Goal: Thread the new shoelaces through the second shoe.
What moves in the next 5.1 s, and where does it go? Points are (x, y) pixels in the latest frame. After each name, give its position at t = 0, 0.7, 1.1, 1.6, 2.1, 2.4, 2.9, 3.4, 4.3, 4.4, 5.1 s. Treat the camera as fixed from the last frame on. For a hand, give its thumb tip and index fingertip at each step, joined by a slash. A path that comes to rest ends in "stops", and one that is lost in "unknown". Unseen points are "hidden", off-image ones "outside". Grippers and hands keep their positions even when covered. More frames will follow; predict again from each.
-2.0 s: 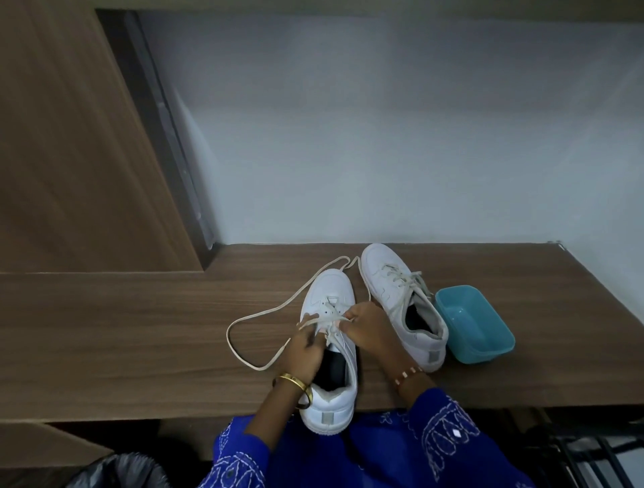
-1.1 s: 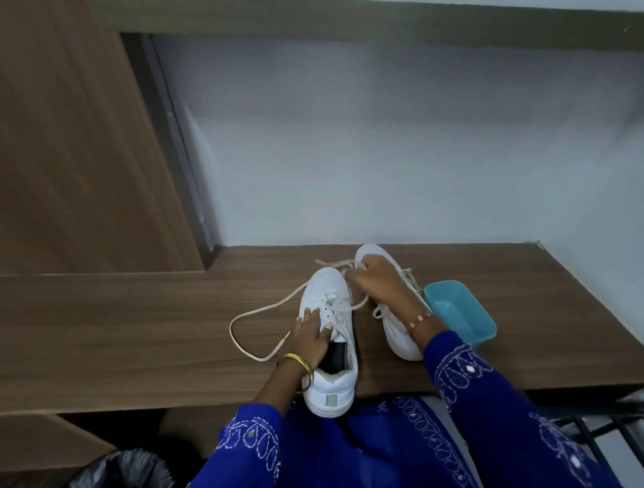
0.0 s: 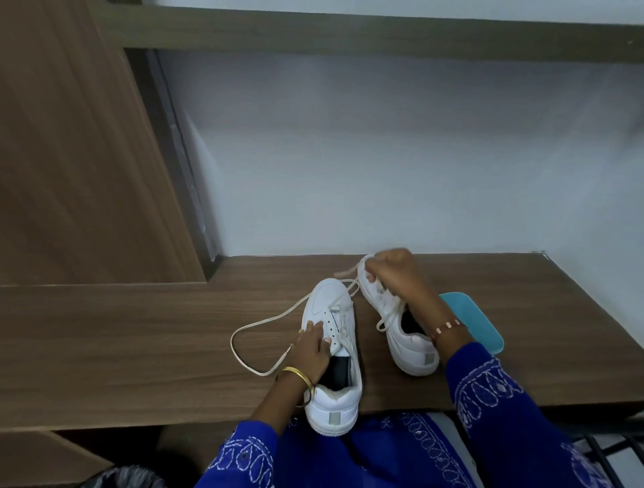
cream shoelace: (302, 301) (336, 315) (334, 319) (336, 322) (338, 279) (319, 271) (331, 273) (298, 286) (302, 288) (305, 283) (303, 282)
left hand: (325, 338)/(321, 320) (305, 318)/(321, 317) (313, 299)/(322, 294) (321, 298)/(316, 293) (322, 301)/(317, 289) (311, 287)/(296, 260) (293, 279)/(299, 298) (287, 252)/(299, 253) (282, 256)/(291, 250) (279, 254)/(292, 249) (305, 277)/(312, 275)
right hand: (369, 266)/(371, 279) (358, 302)/(364, 317) (350, 302)/(352, 307) (349, 296)/(349, 306) (334, 271)/(329, 271) (315, 263)/(315, 266) (349, 263)/(346, 262) (294, 307)/(298, 305) (297, 306)/(301, 311) (299, 296)/(299, 305) (319, 295)/(318, 299)

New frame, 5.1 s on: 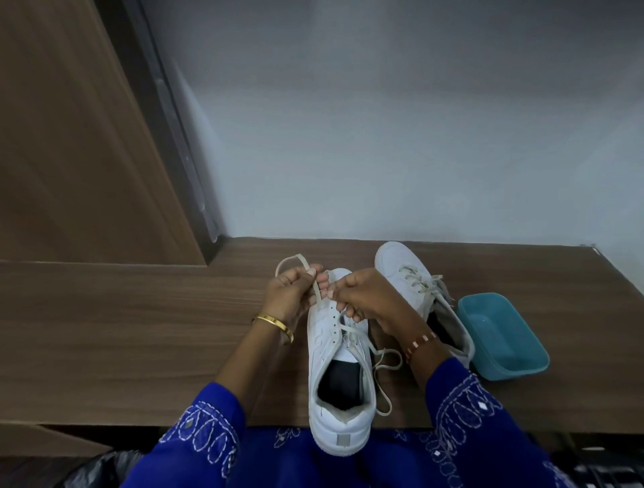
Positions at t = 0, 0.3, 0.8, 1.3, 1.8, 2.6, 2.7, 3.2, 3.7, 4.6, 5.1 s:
cream shoelace: (312, 277) (317, 278) (333, 282) (335, 294) (336, 301) (355, 300) (353, 291) (331, 294) (334, 283) (317, 286) (311, 295)
left hand: (314, 270)/(323, 269) (316, 269)/(323, 265) (322, 309)/(331, 307) (329, 294)/(340, 300) (332, 296)/(337, 306) (337, 312)/(340, 325) (336, 313)/(340, 327) (326, 290)/(335, 290) (339, 315)/(329, 304) (329, 318)/(331, 327) (321, 316)/(324, 321)
right hand: (330, 293)/(329, 298) (323, 292)/(328, 299) (345, 276)/(350, 278) (339, 288)/(345, 289) (358, 315)/(358, 320) (395, 274)/(392, 288) (396, 271)/(398, 291) (337, 306)/(341, 316) (344, 284)/(343, 284) (331, 298)/(337, 304) (337, 293)/(335, 301)

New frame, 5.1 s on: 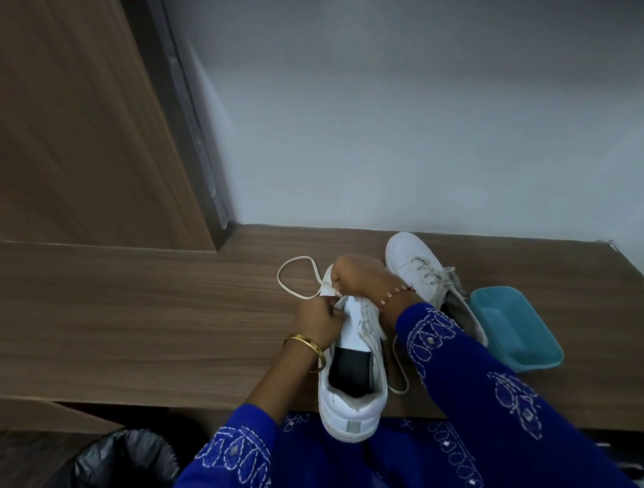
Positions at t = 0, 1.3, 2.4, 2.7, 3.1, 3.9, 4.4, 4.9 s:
cream shoelace: (322, 283) (353, 286) (340, 296) (373, 259) (370, 306) (372, 291) (353, 283) (349, 283)
left hand: (332, 304)/(335, 310) (328, 306)/(335, 316) (331, 301)/(344, 302) (330, 302)/(338, 312) (332, 300)/(338, 314) (330, 303)/(337, 313) (345, 237)/(354, 250) (322, 216)/(335, 222)
right hand: (348, 282)/(346, 290) (375, 267)/(380, 273) (360, 284)/(356, 285) (413, 199)/(416, 199) (374, 292)/(382, 304) (348, 240)/(356, 262) (395, 225)/(391, 214) (384, 312)/(391, 317)

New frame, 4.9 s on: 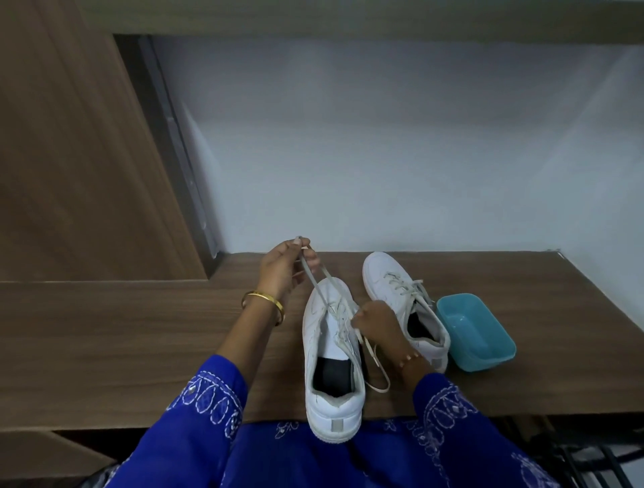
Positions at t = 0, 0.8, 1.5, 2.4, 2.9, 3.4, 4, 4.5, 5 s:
cream shoelace: (327, 297) (345, 272) (352, 277) (334, 306) (332, 307) (330, 304) stops
left hand: (300, 240)/(311, 244) (287, 165)/(307, 167) (308, 78)/(323, 89) (296, 301)/(293, 313) (311, 310)/(317, 311) (299, 312)/(304, 311) (309, 307)/(305, 321) (307, 302)/(307, 318) (318, 301)/(324, 304)
right hand: (361, 322)/(366, 325) (376, 136)/(364, 148) (386, 119)/(377, 135) (348, 299)/(342, 299) (355, 297)/(349, 301) (367, 303)/(360, 301) (357, 307)/(353, 313) (362, 312)/(363, 313) (334, 299)/(334, 300)

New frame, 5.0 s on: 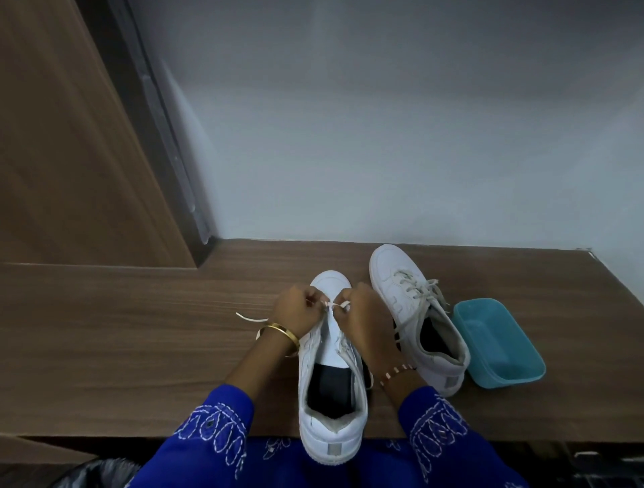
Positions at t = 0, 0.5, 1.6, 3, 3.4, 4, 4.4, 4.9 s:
cream shoelace: (331, 304) (335, 306) (331, 306) (345, 317) (337, 313) (343, 313) (339, 310) (329, 314)
left hand: (318, 302)/(325, 305) (329, 306)/(325, 310) (295, 309)/(304, 316) (333, 312)/(336, 306) (333, 314)/(335, 314) (326, 309)/(330, 304) (319, 308)/(321, 306) (318, 317)/(320, 310)
right hand: (337, 300)/(337, 300) (349, 303)/(348, 300) (372, 311)/(365, 314) (361, 312)/(362, 319) (354, 314)/(351, 317) (353, 312)/(352, 316) (356, 310)/(352, 313) (341, 319)/(357, 336)

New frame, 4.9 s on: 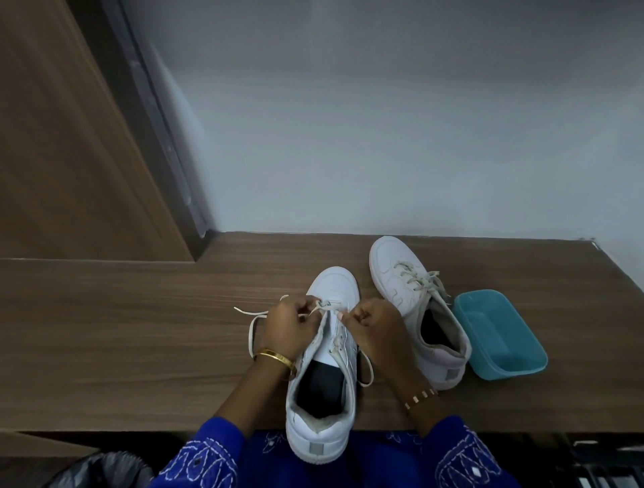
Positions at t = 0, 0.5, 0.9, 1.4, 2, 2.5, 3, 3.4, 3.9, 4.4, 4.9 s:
left hand: (317, 310)/(320, 302) (313, 309)/(304, 327) (291, 312)/(298, 327) (312, 296)/(308, 312) (312, 308)/(310, 317) (323, 306)/(321, 313) (296, 300)/(297, 311) (303, 298)/(305, 309) (305, 296)/(306, 313) (305, 296)/(311, 312) (291, 308)/(290, 317)
right hand: (341, 312)/(357, 329) (338, 324)/(348, 342) (341, 332)/(355, 343) (342, 299)/(347, 311) (340, 289)/(337, 298) (339, 287)/(334, 290) (341, 290)/(336, 296) (340, 311)/(345, 317) (343, 308)/(344, 312) (343, 302)/(350, 308) (338, 315)/(339, 323)

